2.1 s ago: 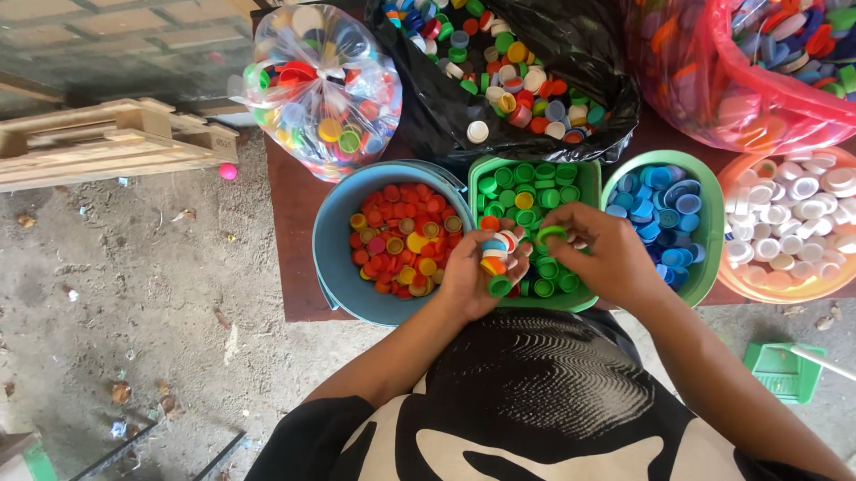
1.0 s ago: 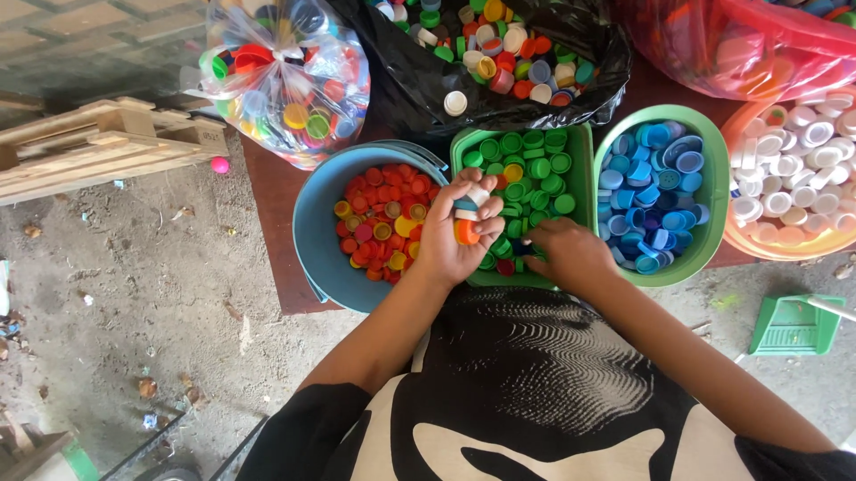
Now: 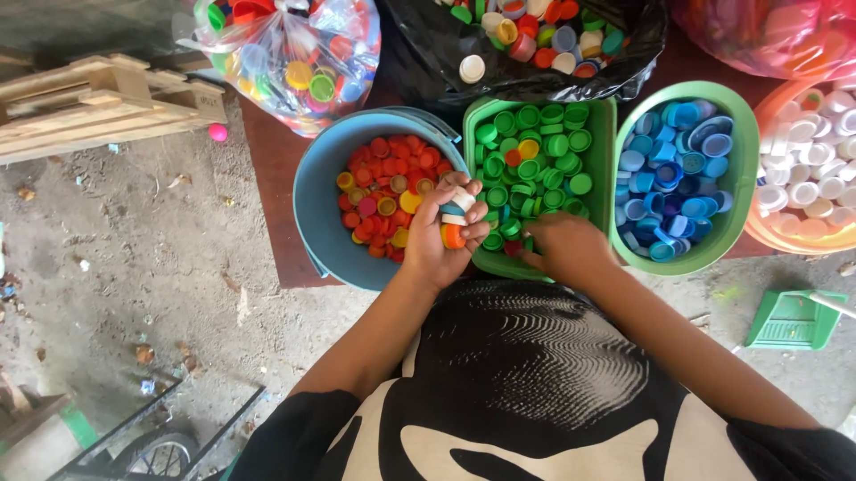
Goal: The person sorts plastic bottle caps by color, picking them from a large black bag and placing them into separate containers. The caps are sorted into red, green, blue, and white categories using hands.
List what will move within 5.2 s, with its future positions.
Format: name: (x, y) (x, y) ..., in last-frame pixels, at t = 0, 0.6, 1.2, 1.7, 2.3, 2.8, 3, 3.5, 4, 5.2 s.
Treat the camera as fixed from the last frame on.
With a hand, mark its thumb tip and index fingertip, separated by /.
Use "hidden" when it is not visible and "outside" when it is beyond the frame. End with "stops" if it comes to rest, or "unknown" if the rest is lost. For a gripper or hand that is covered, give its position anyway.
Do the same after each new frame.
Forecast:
handful of mixed bottle caps: (455, 218) (434, 227) (410, 235) (441, 220) (439, 231) (398, 254) (383, 246) (414, 216) (469, 207) hidden
orange bottle cap: (453, 237) (434, 246) (412, 253) (443, 239) (443, 256) (436, 220) (439, 229) hidden hidden hidden
white bottle cap: hidden hidden hidden hidden hidden hidden hidden (413, 231) (523, 211) (763, 198)
left hand: (448, 191)/(460, 183) (427, 203)/(438, 196) (397, 213)/(408, 202) (425, 211)/(438, 187) (420, 200)/(435, 195) (394, 224)/(407, 218) (368, 216)/(381, 211) (397, 217)/(414, 175) (452, 204)/(472, 172) (557, 200)/(562, 180)
right hand: (526, 254)/(524, 242) (513, 263)/(522, 245) (517, 251)/(513, 231) (459, 270)/(451, 243) (448, 273)/(432, 242) (433, 237)/(414, 208) (412, 204)/(398, 174) (451, 240)/(443, 227) (514, 234)/(501, 212) (768, 214)/(751, 180)

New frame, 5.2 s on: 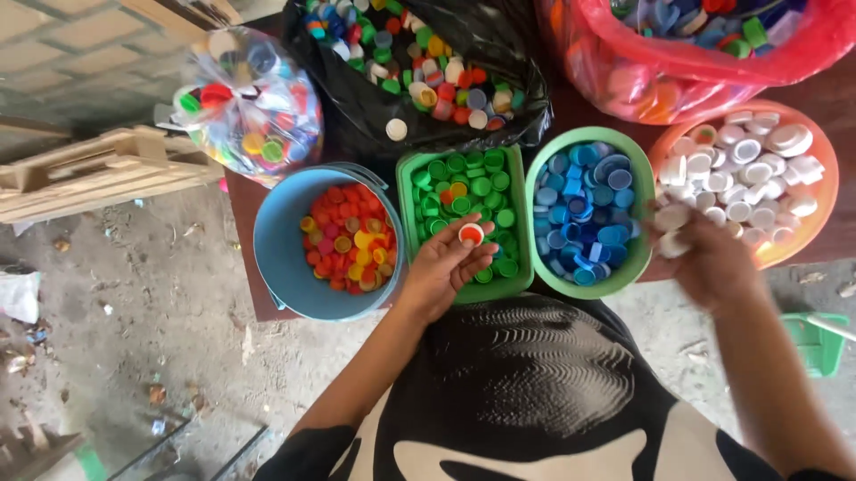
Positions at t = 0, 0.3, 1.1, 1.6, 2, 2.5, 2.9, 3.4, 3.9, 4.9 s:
white bottle cap: (471, 235) (488, 240) (549, 242) (554, 252) (476, 264) (482, 251) (512, 231) (559, 222) (619, 213) hidden
red-orange bottle cap: (447, 196) (447, 196) (447, 196) (447, 196) (447, 196) (447, 196) (447, 196) (447, 196) (428, 209) (380, 240)
left hand: (466, 238)/(476, 218) (486, 236)/(496, 221) (559, 258)/(547, 225) (564, 264)/(558, 238) (471, 258)/(482, 247) (474, 245)/(479, 224) (458, 272)/(463, 240) (446, 225)/(445, 194) (440, 202)/(440, 192) (390, 242)/(386, 231)
right hand: (676, 233)/(661, 201) (757, 202)/(778, 158) (566, 216)/(547, 224) (562, 224)/(537, 237) (558, 217)/(535, 212) (522, 259)/(507, 245) (519, 244)/(514, 230) (569, 224)/(551, 209) (620, 214)/(602, 203) (504, 261)/(489, 254)

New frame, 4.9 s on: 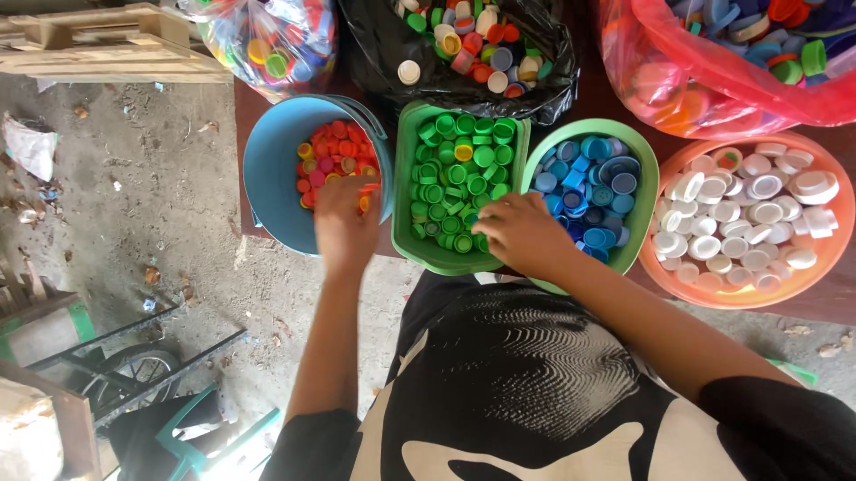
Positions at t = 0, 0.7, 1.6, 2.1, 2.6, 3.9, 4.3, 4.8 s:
white bottle cap: hidden (522, 224) (484, 218) (465, 216) (464, 178) hidden (488, 198) hidden
yellow bottle cap: (463, 152) (463, 152) (463, 152) (463, 152) (457, 172) hidden hidden hidden
left hand: (377, 194)/(376, 181) (381, 210)/(386, 199) (372, 208)/(376, 197) (371, 209)/(374, 198) (368, 208)/(371, 198) (287, 187)/(294, 169) (330, 195)/(337, 184) (344, 204)/(353, 192)
right hand: (491, 244)/(478, 233) (530, 209)/(520, 200) (455, 232)/(446, 186) (462, 229)/(462, 218) (443, 184)/(442, 158) (438, 210)/(431, 194) (467, 203)/(470, 188) (454, 239)/(433, 214)

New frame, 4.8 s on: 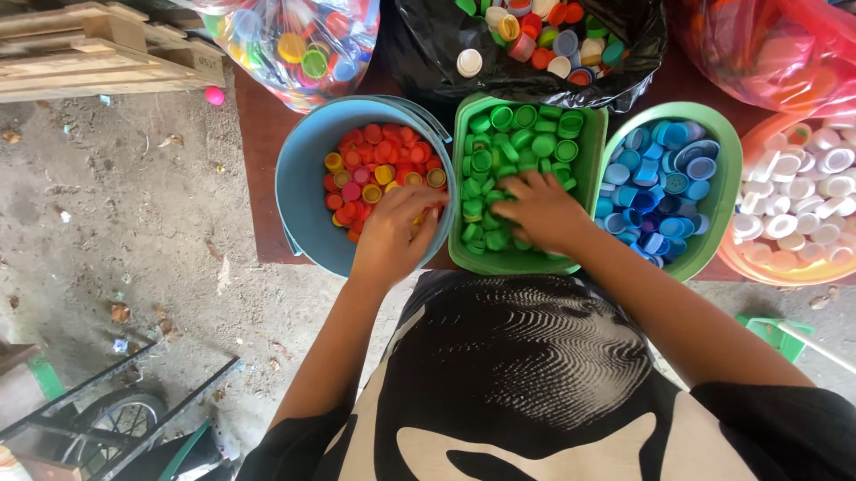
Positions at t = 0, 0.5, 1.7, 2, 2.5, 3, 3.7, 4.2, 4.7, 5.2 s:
left hand: (434, 212)/(445, 199) (428, 230)/(438, 217) (457, 236)/(460, 198) (452, 235)/(456, 198) (455, 238)/(439, 186) (452, 240)/(429, 184) (447, 238)/(423, 183) (454, 242)/(435, 188) (458, 242)/(437, 191) (450, 244)/(431, 196)
right hand: (520, 237)/(496, 213) (511, 222)/(498, 191) (687, 226)/(691, 206) (763, 241)/(779, 210) (753, 227)/(788, 189) (783, 220)/(836, 177) (834, 206)/outside (813, 212)/(825, 199) (803, 215)/(813, 214) (790, 213)/(795, 210)

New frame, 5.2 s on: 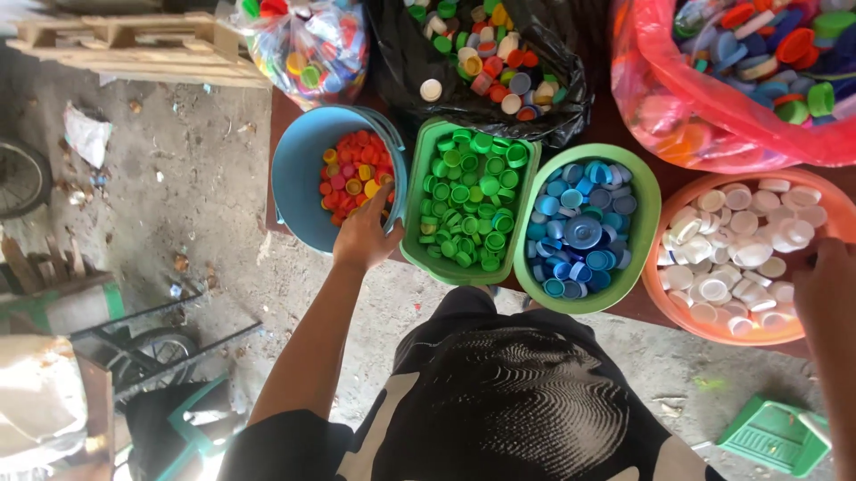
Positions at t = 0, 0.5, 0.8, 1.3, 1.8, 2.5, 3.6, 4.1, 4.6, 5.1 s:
black bottle cap: hidden (806, 262) (824, 257) (815, 259) (807, 260) stops
left hand: (398, 223)/(387, 179) (391, 219)/(384, 175) (388, 214)/(378, 176) (385, 214)/(374, 179) (396, 217)/(386, 177) (394, 216)/(383, 188) (378, 204)/(384, 189) (346, 188)/(353, 164) (370, 211)/(379, 172) (337, 174)/(340, 152)
right hand: (803, 270)/(809, 266) (794, 276)/(810, 263) (721, 268)/(727, 237) (793, 269)/(813, 236) (652, 266)/(658, 252) (607, 217)/(607, 205) (508, 193)/(512, 179) (463, 190)/(464, 179) (462, 189)/(465, 181) (468, 195)/(471, 185)

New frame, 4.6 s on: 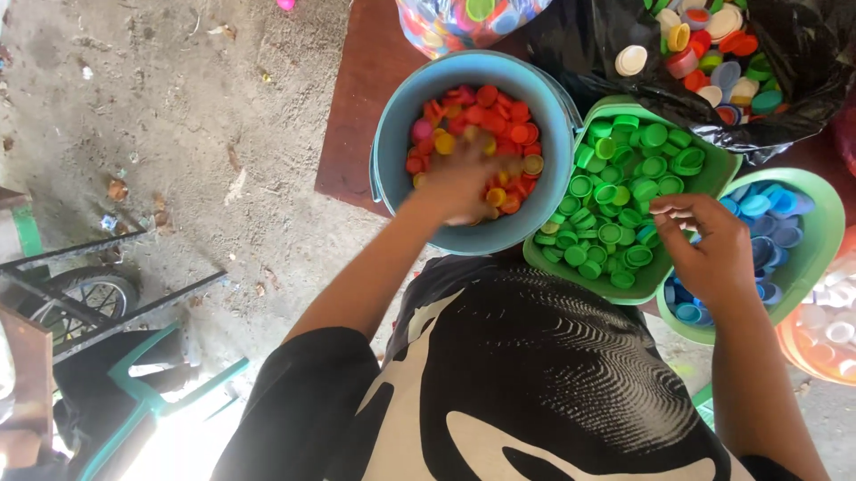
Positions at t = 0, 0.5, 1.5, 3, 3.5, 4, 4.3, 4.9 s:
wide white bottle cap: (631, 60) (631, 60) (631, 60) (698, 42) hidden hidden hidden hidden
handful of white and green caps: hidden hidden hidden hidden hidden hidden (666, 57) (719, 59)
left hand: (485, 209)/(504, 162) (440, 153)/(453, 125) (439, 147)/(443, 124) (535, 235)/(557, 203) (535, 237)/(555, 205) (536, 240)/(555, 209) (533, 241)/(552, 210) (552, 235)/(559, 201)
right hand: (660, 217)/(659, 206) (657, 222)/(657, 210) (655, 228)/(653, 214) (708, 46)/(704, 49) (654, 101)/(692, 19) (637, 96)/(644, 37) (627, 99)/(641, 58) (703, 78)/(709, 60)

